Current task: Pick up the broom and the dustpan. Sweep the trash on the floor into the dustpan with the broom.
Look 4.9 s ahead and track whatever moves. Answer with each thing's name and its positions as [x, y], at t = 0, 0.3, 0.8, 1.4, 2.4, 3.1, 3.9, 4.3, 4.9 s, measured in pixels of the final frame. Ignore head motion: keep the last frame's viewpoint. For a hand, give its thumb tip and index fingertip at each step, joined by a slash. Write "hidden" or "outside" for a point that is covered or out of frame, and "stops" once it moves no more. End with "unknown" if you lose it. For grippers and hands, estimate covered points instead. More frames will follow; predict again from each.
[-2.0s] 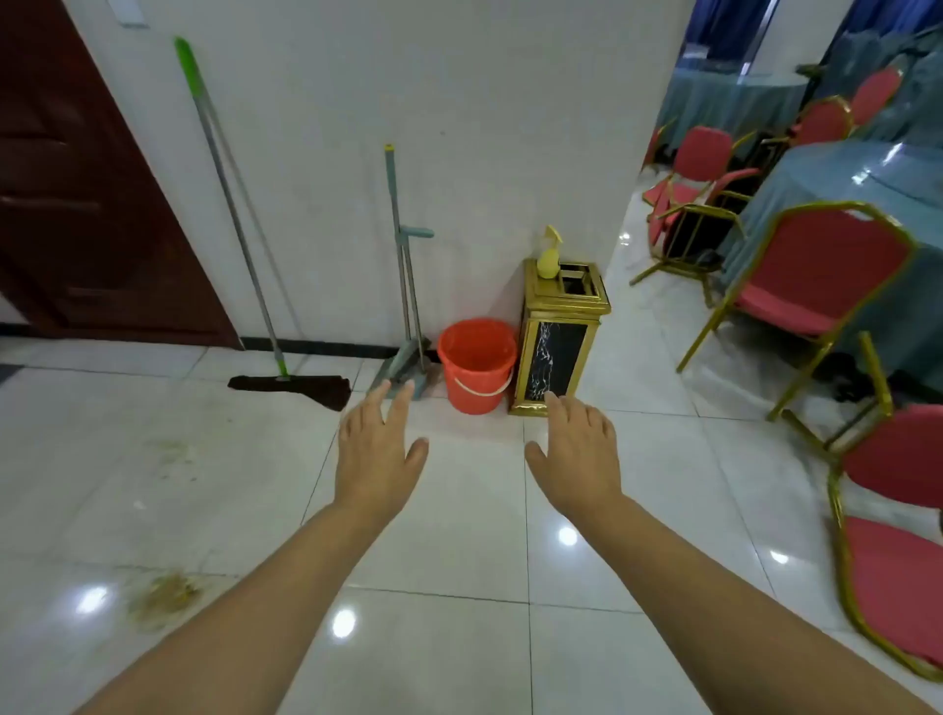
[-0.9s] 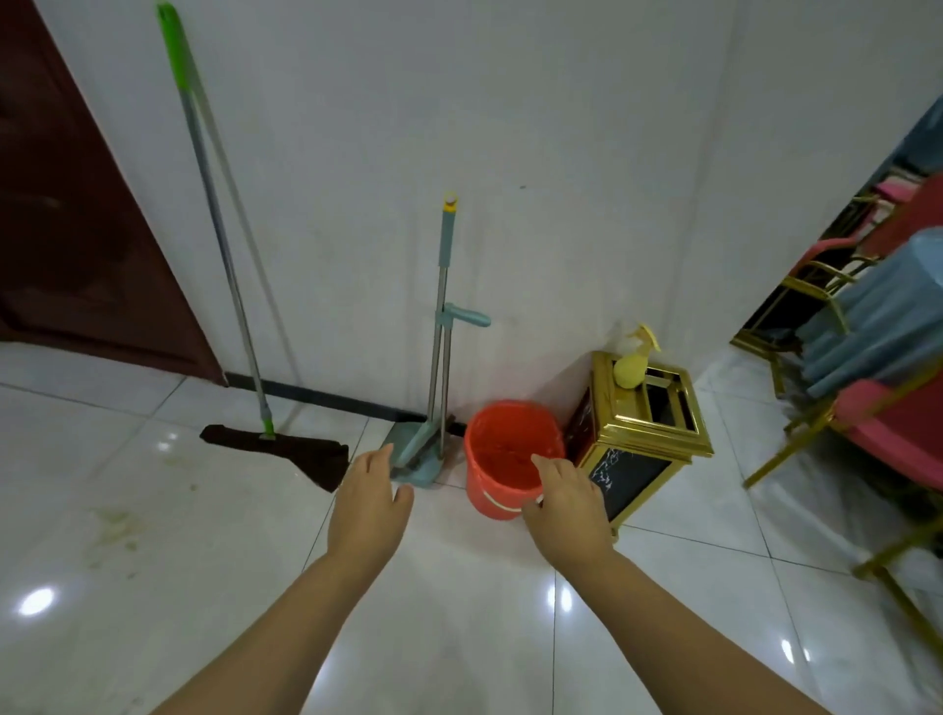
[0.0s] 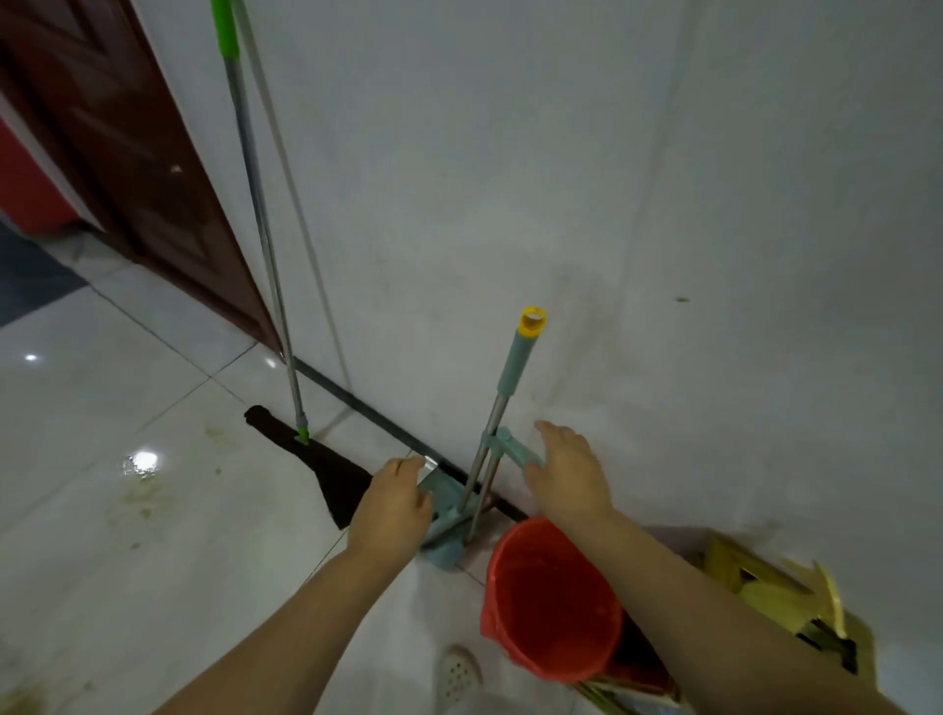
teal broom with yellow handle tip: [488, 435] [488, 435] [468, 454] [376, 494] [50, 694] outside outside outside outside
teal long-handled dustpan: [446, 522] [446, 522] [446, 522] [309, 602] outside outside outside outside outside
left hand: [425, 485]/[420, 451] [433, 463]/[427, 439] [413, 488]/[410, 472] [274, 576]/[280, 563] outside outside outside unknown
right hand: [530, 461]/[536, 422] [519, 391]/[509, 392] [460, 409]/[466, 424] [293, 493]/[316, 501] outside outside outside outside outside

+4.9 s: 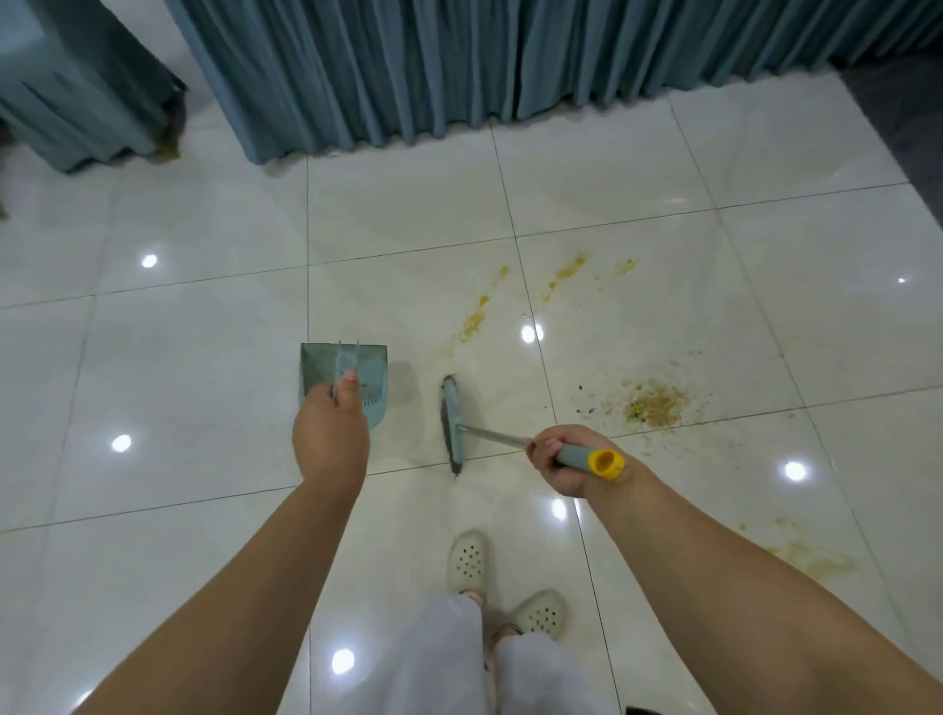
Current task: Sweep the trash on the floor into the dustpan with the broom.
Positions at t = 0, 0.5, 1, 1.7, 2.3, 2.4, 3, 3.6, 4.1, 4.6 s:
teal broom with yellow handle tip: [508, 439] [645, 439] [636, 418] [684, 335] [833, 358] [831, 355] [746, 301] [769, 226] [777, 230] [803, 278]
teal long-handled dustpan: [351, 377] [454, 354] [473, 329] [562, 277] [696, 250] [700, 241] [650, 187] [684, 120] [702, 101] [743, 136]
pile of yellowish-brown crumbs: [656, 404] [656, 404] [656, 404] [656, 404] [656, 404] [687, 397] [686, 374] [686, 374] [686, 374] [698, 361]
left hand: [338, 372]/[347, 409] [419, 341]/[421, 376] [444, 311]/[442, 351] [535, 258]/[526, 300] [649, 213]/[637, 259] [655, 205]/[642, 252] [641, 159]/[618, 197] [663, 99]/[638, 138] [686, 91]/[666, 124] [733, 117]/[708, 146]
right hand: [535, 445]/[534, 440] [678, 455]/[678, 446] [666, 430]/[663, 425] [709, 343]/[713, 338] [859, 370]/[860, 365] [857, 368]/[858, 362] [759, 317]/[770, 309] [786, 242]/[797, 235] [802, 248]/[810, 242] [819, 298]/[835, 292]

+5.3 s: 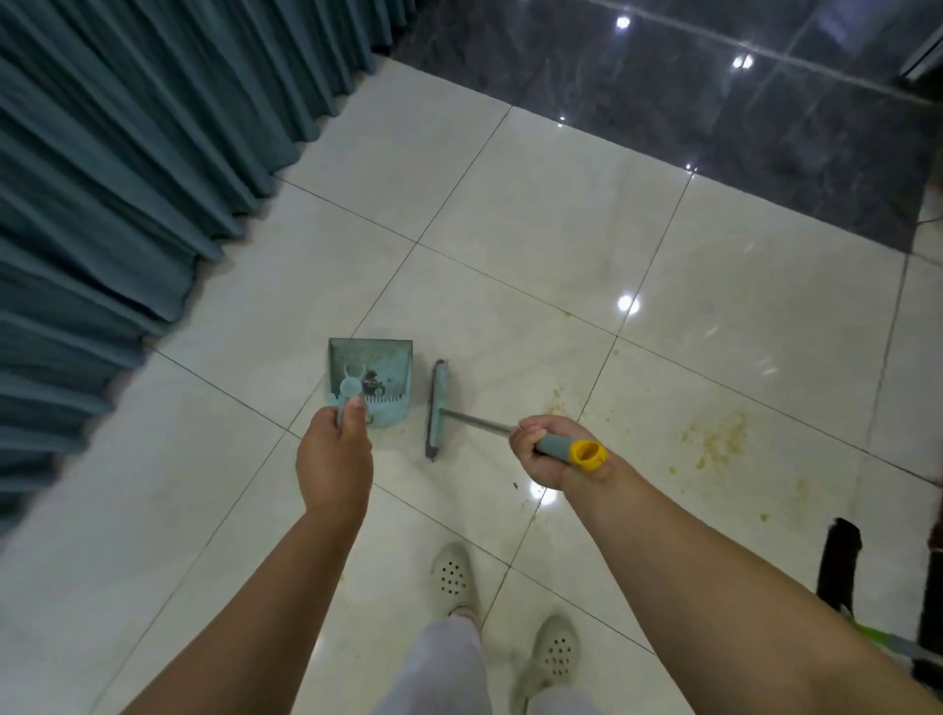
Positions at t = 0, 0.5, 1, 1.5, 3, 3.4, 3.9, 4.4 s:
teal broom with yellow handle tip: [492, 426] [635, 487] [670, 611] [713, 600] [624, 634] [602, 482] [624, 455] [680, 436]
teal long-handled dustpan: [371, 379] [449, 457] [500, 544] [492, 554] [516, 382] [517, 364] [538, 340] [596, 336]
pile of yellowish-brown crumbs: [560, 474] [587, 493] [664, 552] [648, 535] [575, 450] [575, 450] [589, 423] [556, 436]
left hand: [346, 397]/[359, 431] [416, 460]/[424, 492] [463, 546]/[468, 575] [466, 561]/[471, 588] [492, 381]/[474, 411] [487, 369]/[471, 399] [517, 348]/[502, 379] [544, 337]/[533, 369]
right hand: [518, 426]/[522, 425] [658, 491]/[662, 483] [708, 617]/[713, 626] [743, 610]/[758, 614] [622, 633]/[626, 632] [578, 483]/[590, 477] [609, 470]/[610, 458] [658, 453]/[660, 441]

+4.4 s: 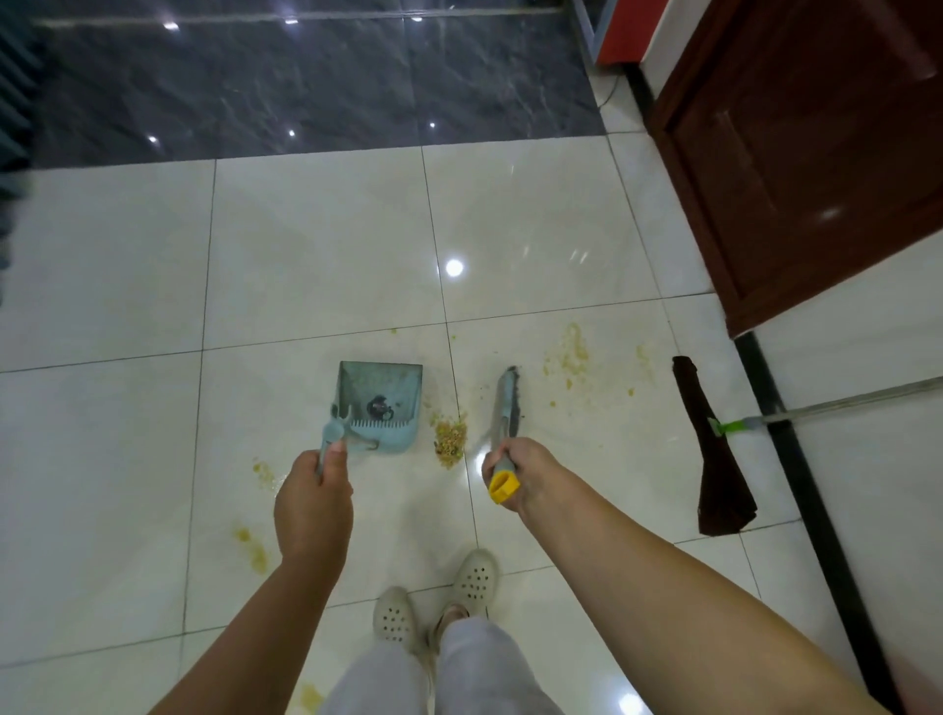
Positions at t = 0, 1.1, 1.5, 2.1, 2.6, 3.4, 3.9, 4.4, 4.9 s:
teal broom with yellow handle tip: [505, 432] [477, 328] [417, 290] [435, 202] [468, 231] [476, 178] [377, 147] [329, 184] [402, 252]
teal long-handled dustpan: [379, 404] [337, 313] [288, 246] [246, 194] [305, 227] [297, 213] [195, 197] [139, 199] [217, 258]
left hand: [328, 443]/[340, 474] [313, 337]/[327, 374] [273, 263]/[287, 296] [244, 225]/[261, 260] [313, 245]/[332, 276] [304, 227]/[327, 257] [176, 213]/[209, 244] [129, 216]/[165, 245] [200, 275]/[237, 303]
right hand: [498, 459]/[493, 448] [486, 343]/[482, 330] [428, 304]/[425, 301] [446, 212]/[444, 214] [485, 247]/[487, 244] [495, 187]/[497, 181] [389, 156]/[395, 158] [342, 198]/[349, 204] [429, 255]/[431, 266]

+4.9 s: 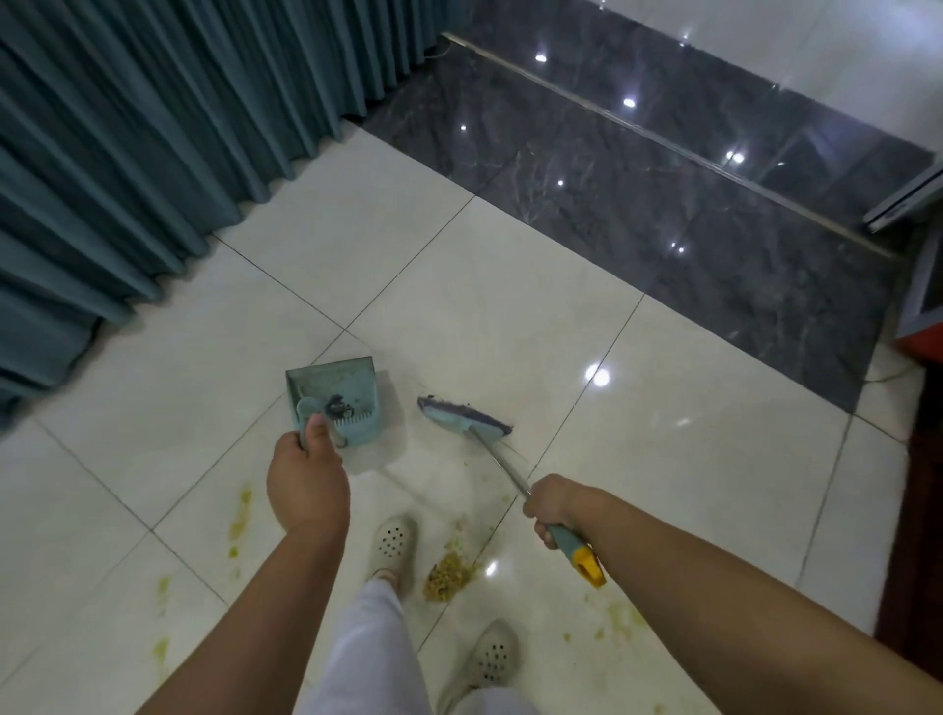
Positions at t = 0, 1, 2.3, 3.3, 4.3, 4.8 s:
teal broom with yellow handle tip: [513, 475] [441, 409] [415, 492] outside outside outside
teal long-handled dustpan: [336, 401] [221, 486] [171, 513] outside outside outside
pile of yellowish-brown crumbs: [448, 576] [448, 576] [448, 576] [448, 576] outside outside
left hand: [303, 418]/[320, 448] [164, 508]/[206, 535] [127, 554]/[167, 576] outside outside outside
right hand: [533, 507]/[529, 508] [462, 433]/[462, 433] [456, 519]/[465, 515] outside outside outside

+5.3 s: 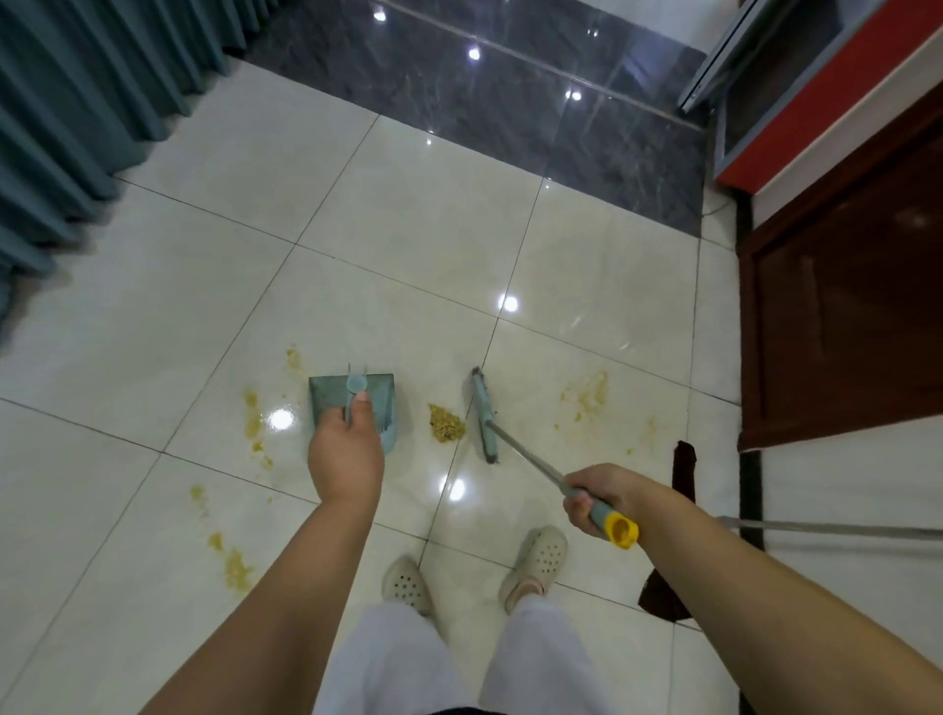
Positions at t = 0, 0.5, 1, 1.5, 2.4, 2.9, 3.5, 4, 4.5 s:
teal broom with yellow handle tip: [536, 461] [589, 550] [518, 474] [464, 424] [539, 398] [535, 404] [563, 447] [531, 427] [535, 481]
teal long-handled dustpan: [359, 407] [393, 409] [379, 423] [355, 451] [458, 492] [489, 476] [493, 483] [479, 521] [470, 547]
pile of yellowish-brown crumbs: [445, 423] [445, 423] [445, 423] [438, 423] [491, 426] [495, 412] [508, 472] [474, 517] [462, 542]
left hand: [352, 393]/[363, 428] [391, 399]/[399, 433] [347, 412]/[359, 447] [324, 441]/[332, 479] [416, 475]/[418, 513] [441, 464]/[446, 497] [446, 472]/[446, 504] [427, 532]/[433, 565] [417, 558]/[421, 588]
right hand: [563, 491]/[565, 495] [610, 575]/[612, 579] [504, 487]/[511, 485] [474, 417]/[477, 405] [555, 407]/[561, 413] [560, 420]/[563, 427] [611, 442]/[586, 444] [563, 431]/[559, 436] [579, 476]/[561, 478]

